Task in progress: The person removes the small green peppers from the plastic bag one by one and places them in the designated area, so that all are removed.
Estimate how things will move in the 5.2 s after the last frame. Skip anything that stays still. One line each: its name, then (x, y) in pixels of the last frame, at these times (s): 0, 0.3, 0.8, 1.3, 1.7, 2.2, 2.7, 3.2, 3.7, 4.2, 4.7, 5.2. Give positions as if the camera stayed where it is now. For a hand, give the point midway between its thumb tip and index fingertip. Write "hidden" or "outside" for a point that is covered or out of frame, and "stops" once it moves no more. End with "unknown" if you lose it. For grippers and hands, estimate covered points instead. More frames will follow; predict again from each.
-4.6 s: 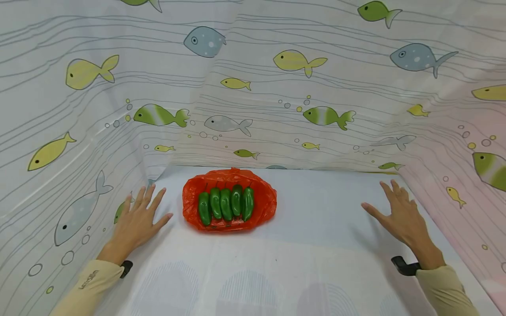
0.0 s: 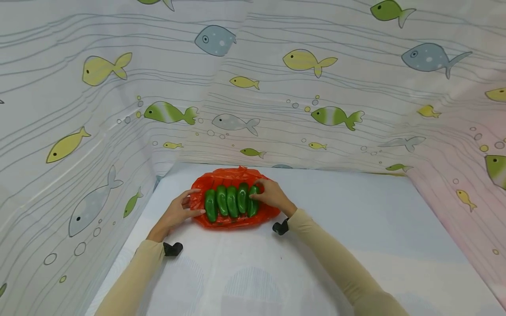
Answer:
small green pepper: (253, 201) (253, 201) (253, 202) (249, 203) (252, 206) (258, 207) (268, 204) (280, 202) (293, 201) (305, 200) (310, 199) (312, 198)
right hand: (247, 191) (246, 192) (245, 192) (241, 191) (243, 194) (248, 194) (258, 191) (272, 187) (285, 186) (296, 186) (303, 185) (304, 185)

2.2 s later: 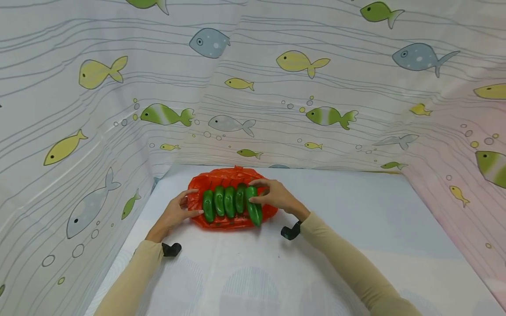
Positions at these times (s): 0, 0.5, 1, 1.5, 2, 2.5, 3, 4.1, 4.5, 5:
small green pepper: (254, 205) (263, 202) (275, 200) (287, 198) (299, 197) (304, 197) stops
right hand: (245, 194) (254, 191) (268, 187) (281, 185) (292, 185) (299, 184) (300, 184) (301, 184) (303, 183) (302, 178)

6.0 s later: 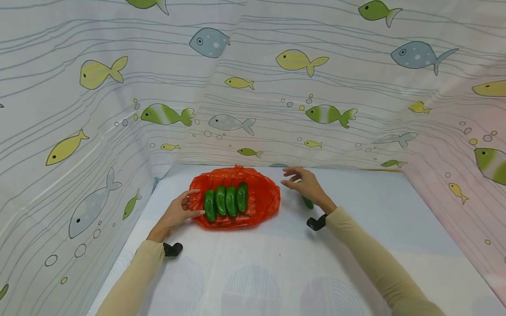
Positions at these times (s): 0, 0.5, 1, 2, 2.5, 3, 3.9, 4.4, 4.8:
small green pepper: (242, 197) (242, 197) (242, 197) (242, 198) (242, 202) (243, 202) (241, 203) (244, 204) (248, 206)
right hand: (278, 178) (264, 180) (248, 186) (236, 190) (236, 191) (235, 193) (234, 192) (235, 192) (239, 195)

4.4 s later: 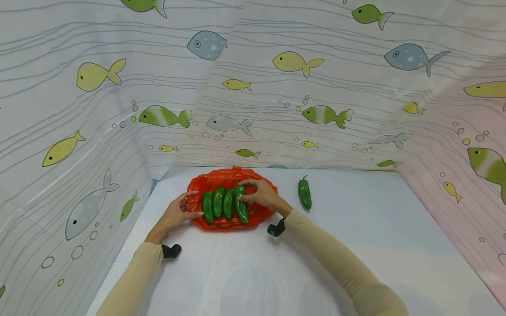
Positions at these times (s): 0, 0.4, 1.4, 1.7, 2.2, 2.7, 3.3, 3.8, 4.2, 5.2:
small green pepper: (242, 205) (246, 206) (266, 201) (273, 198) (285, 195) (298, 195) (311, 194) (317, 194) stops
right hand: (233, 193) (236, 195) (256, 188) (264, 186) (278, 183) (291, 182) (304, 182) (312, 182) stops

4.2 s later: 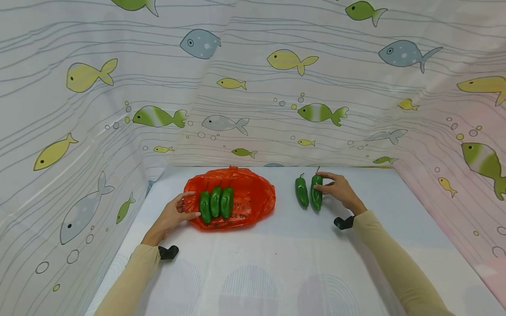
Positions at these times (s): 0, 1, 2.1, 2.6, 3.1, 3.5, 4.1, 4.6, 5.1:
right hand: (312, 181) (311, 181) (301, 171) (285, 174) (268, 178) (254, 180) (237, 185) (227, 191) (222, 192)

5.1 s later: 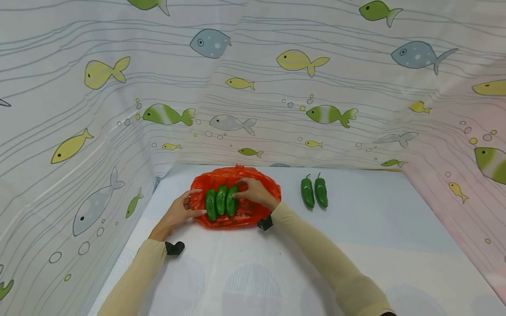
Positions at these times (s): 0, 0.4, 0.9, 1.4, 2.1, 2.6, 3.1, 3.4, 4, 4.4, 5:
small green pepper: (232, 202) (232, 202) (233, 202) (233, 204) (241, 204) (249, 202) (258, 199) (267, 196) (282, 192) (293, 191) (309, 190)
right hand: (228, 191) (227, 191) (227, 192) (227, 192) (234, 194) (241, 192) (251, 188) (260, 185) (276, 181) (288, 179) (304, 178)

